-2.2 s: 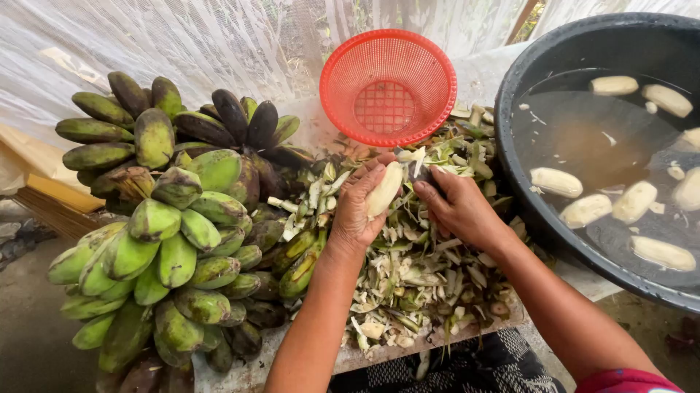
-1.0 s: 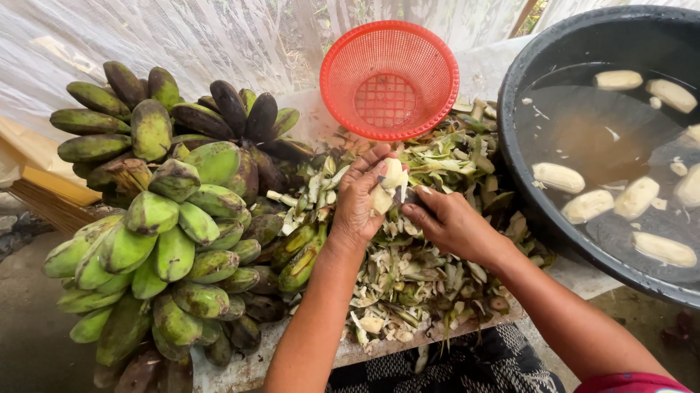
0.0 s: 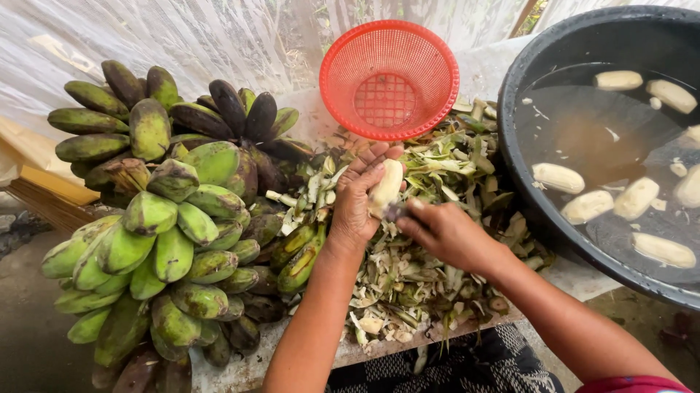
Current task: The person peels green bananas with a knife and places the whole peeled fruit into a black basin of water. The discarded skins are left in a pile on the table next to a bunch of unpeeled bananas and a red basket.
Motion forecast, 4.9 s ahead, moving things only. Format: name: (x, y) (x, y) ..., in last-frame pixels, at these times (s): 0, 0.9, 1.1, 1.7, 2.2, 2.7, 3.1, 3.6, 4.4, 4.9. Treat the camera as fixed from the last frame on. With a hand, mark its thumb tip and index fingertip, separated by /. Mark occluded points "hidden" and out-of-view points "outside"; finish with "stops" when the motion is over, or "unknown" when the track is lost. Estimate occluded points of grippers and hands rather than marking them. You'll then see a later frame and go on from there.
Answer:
kitchen knife: (396, 212) (424, 184) (415, 179) (409, 184) (403, 193) (382, 214) (392, 218) (397, 197) (398, 208) (399, 219)
left hand: (381, 166)/(385, 145) (353, 150)/(394, 150) (382, 160)/(398, 147) (371, 159)/(396, 145) (377, 161)/(398, 146) (370, 152)/(400, 140) (358, 151)/(394, 145) (368, 153)/(389, 140) (380, 163)/(386, 152) (370, 159)/(380, 146)
right hand: (399, 223)/(407, 219) (421, 196)/(429, 207) (411, 193)/(415, 166) (409, 194)/(406, 204) (400, 206)/(398, 196) (387, 227)/(398, 222) (396, 232)/(404, 229) (397, 210)/(405, 211) (396, 220)/(413, 226) (400, 233)/(405, 225)

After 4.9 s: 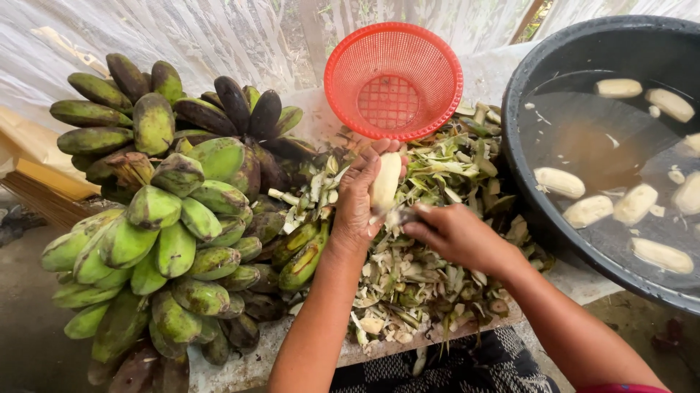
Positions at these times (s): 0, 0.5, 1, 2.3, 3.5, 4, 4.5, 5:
kitchen knife: (405, 216) (447, 214) (577, 195) (404, 221) (442, 186) (395, 185) (433, 190) (510, 173)
peeled pale banana: (385, 181) (382, 173) (642, 137) (648, 147) stops
single green banana: (303, 263) (303, 263) (303, 263) (377, 248) (379, 158) (381, 180) (395, 186) (307, 158)
small cluster of green bananas: (293, 242) (293, 242) (293, 242) (317, 244) (301, 263) stops
left hand: (377, 155)/(387, 142) (398, 166)/(386, 142) (355, 276)/(316, 214) (333, 269)/(308, 214) (402, 179)/(389, 145) (403, 190)/(387, 159) (411, 194)/(399, 161) (308, 146)/(304, 134)
right hand: (405, 230)/(410, 223) (445, 230)/(431, 210) (638, 151)/(581, 129) (377, 263)/(368, 228) (434, 201)/(435, 151) (400, 200)/(398, 170) (434, 158)/(407, 162) (528, 153)/(500, 136)

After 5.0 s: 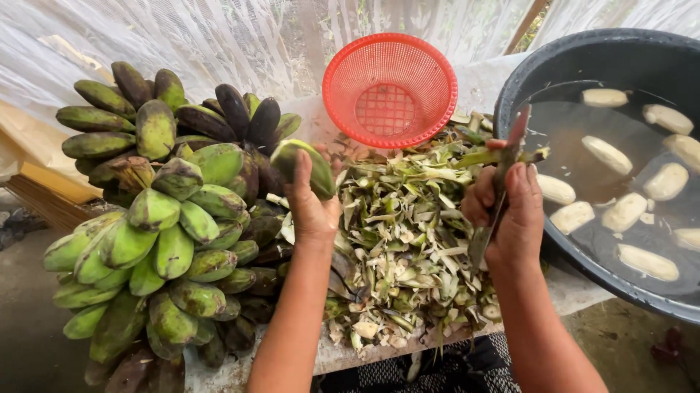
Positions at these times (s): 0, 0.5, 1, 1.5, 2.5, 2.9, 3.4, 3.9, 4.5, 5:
kitchen knife: (500, 186) (440, 227) (368, 191) (368, 188) (461, 173) (382, 187) (387, 206) (449, 234) (384, 215) (377, 221)
single green banana: (304, 168) (341, 159) (349, 168) (347, 171) (315, 181) (333, 182) (341, 173) (367, 169) (367, 173) (363, 182)
left hand: (305, 157)/(302, 145) (345, 163)/(338, 138) (349, 176)/(356, 165) (350, 175)/(352, 162) (297, 174)/(323, 163) (314, 175)/(343, 162) (323, 167)/(354, 155) (346, 157)/(371, 150) (347, 161)/(363, 140) (330, 162)/(371, 163)
right hand: (517, 166)/(490, 149) (423, 202)/(431, 154) (364, 211)/(381, 154) (368, 207)/(378, 158) (458, 190)/(469, 159) (386, 200)/(390, 195) (395, 221)/(394, 211) (441, 211)/(430, 179) (385, 233)/(387, 172) (379, 239)/(372, 179)

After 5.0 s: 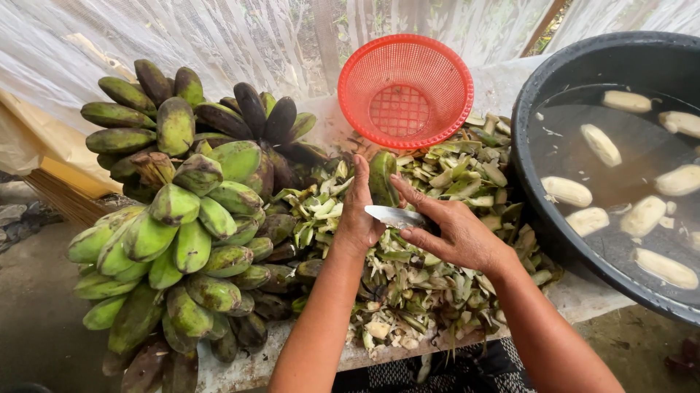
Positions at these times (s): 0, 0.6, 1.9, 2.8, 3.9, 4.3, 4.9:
kitchen knife: (398, 217) (394, 207) (404, 205) (435, 194) (394, 168) (397, 197) (406, 238)
single green banana: (383, 178) (388, 181) (397, 179) (410, 192) (376, 167) stops
left hand: (351, 157)/(391, 159) (363, 161)/(395, 161) (375, 158)/(402, 160) (400, 168)/(409, 167) (346, 150)/(373, 139) (350, 150)/(375, 143) (349, 152)/(366, 136)
right hand: (400, 235)/(394, 174) (406, 227)/(392, 183) (408, 221)/(419, 153) (434, 163)/(413, 158) (406, 189)/(399, 158) (401, 212)/(395, 170) (396, 195)/(392, 171)

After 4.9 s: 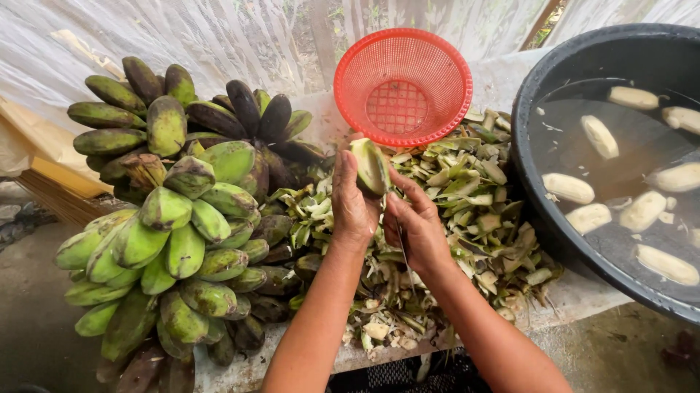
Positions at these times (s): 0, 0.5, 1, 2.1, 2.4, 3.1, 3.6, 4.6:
kitchen knife: (401, 240) (446, 222) (388, 189) (390, 210) (391, 206) (427, 235) (385, 187) (438, 178)
single green banana: (370, 167) (378, 174) (381, 171) (371, 171) (370, 170) (383, 178) (374, 177) (363, 174)
left hand: (341, 154)/(359, 137) (353, 152)/(377, 145) (352, 155)/(386, 150) (341, 153)/(365, 140) (341, 153)/(367, 142) (360, 152)/(386, 148) (346, 156)/(367, 150) (332, 153)/(363, 142)
right hand: (391, 196)/(386, 172) (461, 177)/(453, 156) (390, 205)/(401, 138) (392, 228)/(394, 173) (393, 221)/(390, 179) (417, 192)/(410, 179) (393, 205)/(393, 159) (440, 190)/(470, 145)

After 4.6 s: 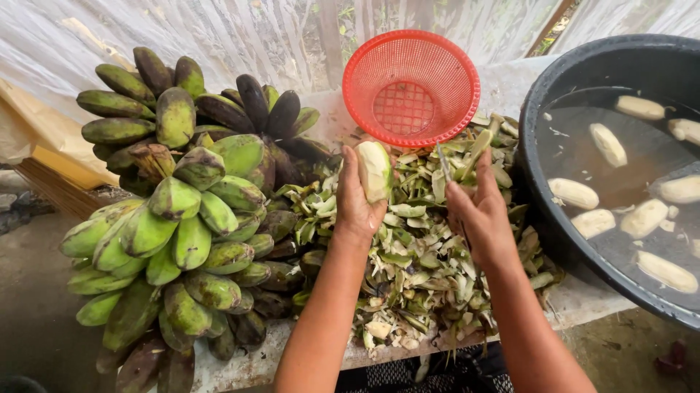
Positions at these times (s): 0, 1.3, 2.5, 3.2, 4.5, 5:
kitchen knife: (447, 177) (445, 200) (419, 223) (440, 228) (459, 224) (448, 221)
single green banana: (373, 171) (377, 179) (383, 184) (396, 192) (407, 201) (375, 184)
left hand: (342, 149)/(374, 140) (357, 149)/(379, 133) (364, 155)/(381, 152) (383, 159)/(402, 161) (406, 169)/(428, 168) (362, 155)/(379, 156)
right hand: (450, 189)/(481, 145) (438, 195)/(448, 164) (416, 211)/(399, 183) (445, 197)/(421, 183) (457, 171)/(439, 163) (452, 190)/(428, 175)

